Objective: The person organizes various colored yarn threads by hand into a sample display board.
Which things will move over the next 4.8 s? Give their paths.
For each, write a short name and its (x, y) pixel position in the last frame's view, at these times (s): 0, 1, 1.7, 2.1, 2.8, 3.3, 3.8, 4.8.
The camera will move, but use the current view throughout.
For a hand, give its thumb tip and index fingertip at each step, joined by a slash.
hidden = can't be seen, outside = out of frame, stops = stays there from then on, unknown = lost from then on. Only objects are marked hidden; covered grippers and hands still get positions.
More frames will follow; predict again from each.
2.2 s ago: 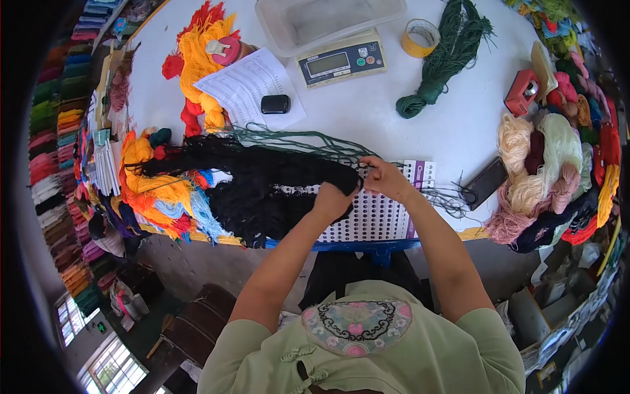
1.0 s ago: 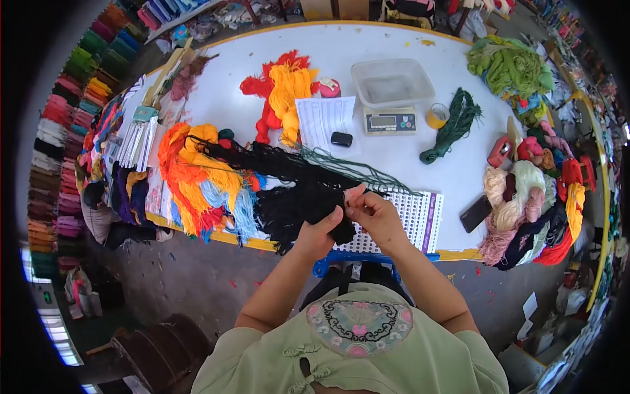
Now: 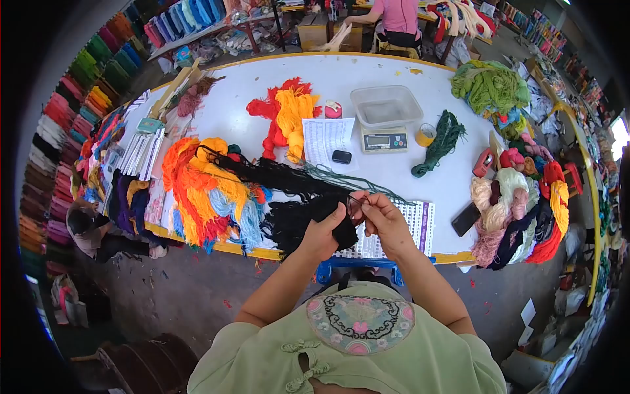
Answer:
black yarn bundle: (310, 220) (317, 216) (301, 219) (338, 207) (353, 204) (364, 196) (352, 197) (329, 194)
black yarn strand: hidden (367, 201) (459, 245) (443, 225) (439, 220) (441, 216) (393, 200) hidden
left hand: (340, 203)/(361, 196) (357, 204)/(368, 196) (257, 195)/(261, 193) (388, 201)/(389, 205) (396, 203)/(392, 211) (399, 196)/(400, 198) (381, 194)/(381, 201) (361, 184)/(372, 182)
right hand: (364, 207)/(360, 205) (370, 205)/(367, 203) (520, 239)/(518, 238) (405, 203)/(405, 203) (401, 203)/(400, 197) (401, 204)/(399, 199) (399, 200)/(399, 201) (370, 199)/(372, 196)

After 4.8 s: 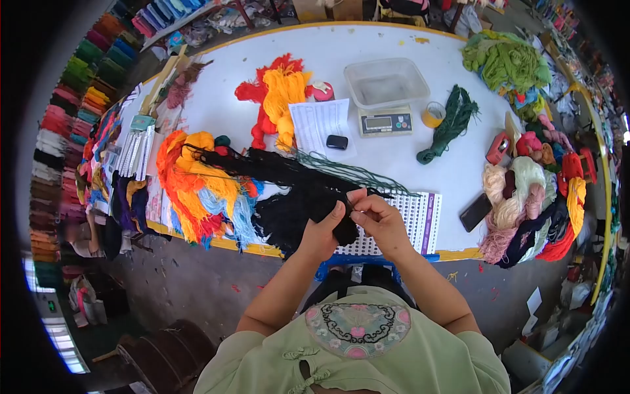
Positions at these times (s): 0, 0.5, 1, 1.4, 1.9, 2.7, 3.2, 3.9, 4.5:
black yarn bundle: (303, 212) (282, 236) (281, 241) (282, 241) (289, 234) (304, 215) (333, 202) (350, 199) (354, 195)
black yarn strand: hidden hidden hidden hidden (353, 221) (435, 222) (452, 218) (450, 217) (452, 212)
left hand: (340, 202)/(358, 193) (336, 227)/(341, 217) (318, 221)/(336, 219) (319, 220)/(341, 212) (340, 223)/(348, 211) (248, 193)/(254, 192) (389, 195)/(391, 197) (401, 199)/(397, 205) (410, 201)/(410, 203)
right hand: (353, 216)/(356, 212) (348, 229)/(347, 230) (347, 224)/(345, 224) (348, 226)/(342, 222) (353, 227)/(351, 222) (504, 218)/(503, 221) (416, 197)/(417, 197) (409, 197)/(409, 189) (410, 200)/(407, 190)

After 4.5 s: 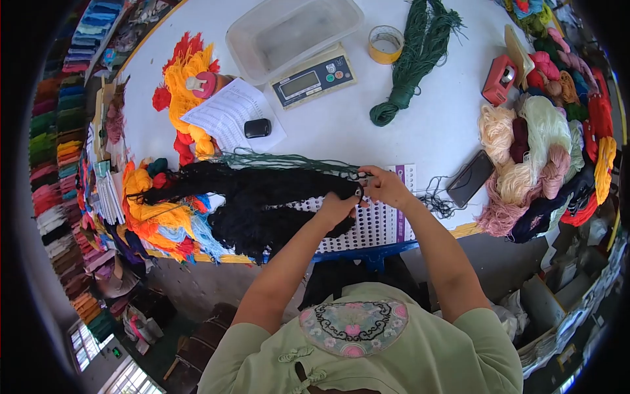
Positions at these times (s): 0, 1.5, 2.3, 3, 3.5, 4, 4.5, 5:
black yarn bundle: (281, 210) (199, 319) (197, 338) (197, 342) (197, 340) (201, 326) (234, 263) (284, 215)
black yarn strand: hidden hidden hidden hidden (230, 340) (260, 329) (464, 227) (434, 207)
left hand: (362, 196)/(364, 194) (215, 321)/(234, 306) (209, 342)/(224, 336) (199, 348)/(223, 332) (216, 347)/(222, 341) (211, 324)/(226, 324) (197, 250)/(204, 248) (360, 184)/(359, 193)
right hand: (364, 190)/(361, 174) (240, 324)/(242, 322) (230, 346)/(229, 341) (235, 342)/(229, 332) (235, 346)/(233, 337) (281, 342)/(280, 336) (545, 228)/(545, 224) (372, 182)/(373, 178)

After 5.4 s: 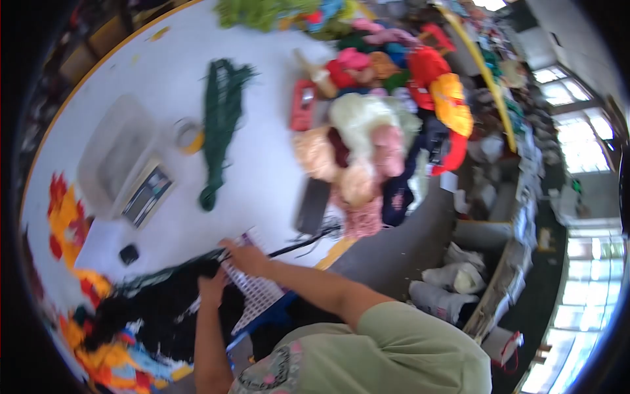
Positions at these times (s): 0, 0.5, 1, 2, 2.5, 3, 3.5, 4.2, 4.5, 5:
black yarn bundle: (182, 310) (185, 308) (181, 310) outside outside outside outside (181, 359) (177, 343) (185, 309)
black yarn strand: (295, 246) (285, 242) (277, 243) hidden hidden hidden hidden hidden hidden hidden
black yarn strand: hidden hidden hidden hidden hidden hidden hidden (325, 271) (332, 250) (299, 246)
left hand: (221, 264)/(224, 269) (210, 273)/(211, 268) (211, 274)/(213, 277) (187, 380)/(190, 362) outside outside outside (131, 379)/(129, 371) (199, 312)/(206, 303) (229, 262)/(231, 267)
right hand: (231, 260)/(225, 245) (230, 260)/(225, 251) (228, 260)/(226, 253) (200, 372)/(196, 367) outside outside outside (445, 222)/(441, 224) (280, 251)/(280, 251) (234, 255)/(234, 252)

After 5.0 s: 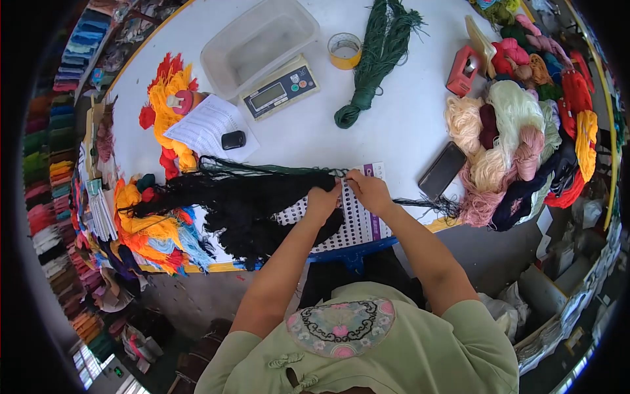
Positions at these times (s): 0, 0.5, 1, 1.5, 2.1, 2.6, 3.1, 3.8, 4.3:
black yarn bundle: (271, 212) (276, 206) (272, 205) (247, 214) (210, 281) (197, 324) (197, 333) (196, 335) (203, 327)
black yarn strand: (413, 203) (416, 205) (414, 200) (277, 172) (241, 158) stops
left hand: (343, 185)/(341, 191) (342, 187)/(334, 195) (354, 191)/(353, 188) (205, 178)/(213, 180) (233, 274)/(258, 245) (229, 326)/(234, 317) (225, 336)/(231, 331) (211, 334)/(232, 330) (232, 328)/(241, 322)
right hand: (351, 182)/(352, 178) (351, 182)/(349, 171) (352, 187)/(347, 170) (349, 176)/(350, 174) (271, 275)/(268, 265) (248, 321)/(247, 319) (247, 336)/(246, 333) (248, 332)/(247, 324) (250, 332)/(247, 323)

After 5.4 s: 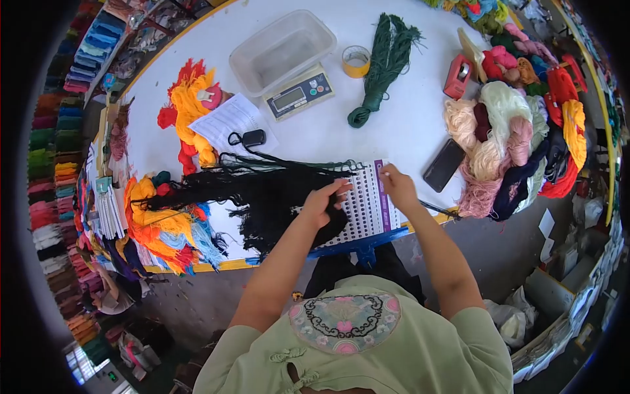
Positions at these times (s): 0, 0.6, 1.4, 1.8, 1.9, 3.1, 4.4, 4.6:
black yarn bundle: (285, 209) (301, 193) (314, 182) (310, 181) (306, 188) (249, 248) (228, 302) (229, 298)
black yarn strand: (428, 206) (421, 196) (357, 164) (366, 166) (368, 174) hidden hidden hidden
left hand: (340, 183)/(346, 181) (360, 174)/(353, 189) (348, 161)/(351, 169) (363, 172)/(366, 172) (369, 181)/(372, 182) (272, 242)/(295, 217) (258, 297)/(267, 291) (261, 293)/(269, 286)
right hand: (384, 175)/(384, 174) (371, 170)/(371, 163) (371, 173)/(368, 163) (372, 174)/(367, 163) (372, 175)/(367, 164) (304, 237)/(307, 234) (280, 299)/(275, 287) (277, 294)/(273, 281)

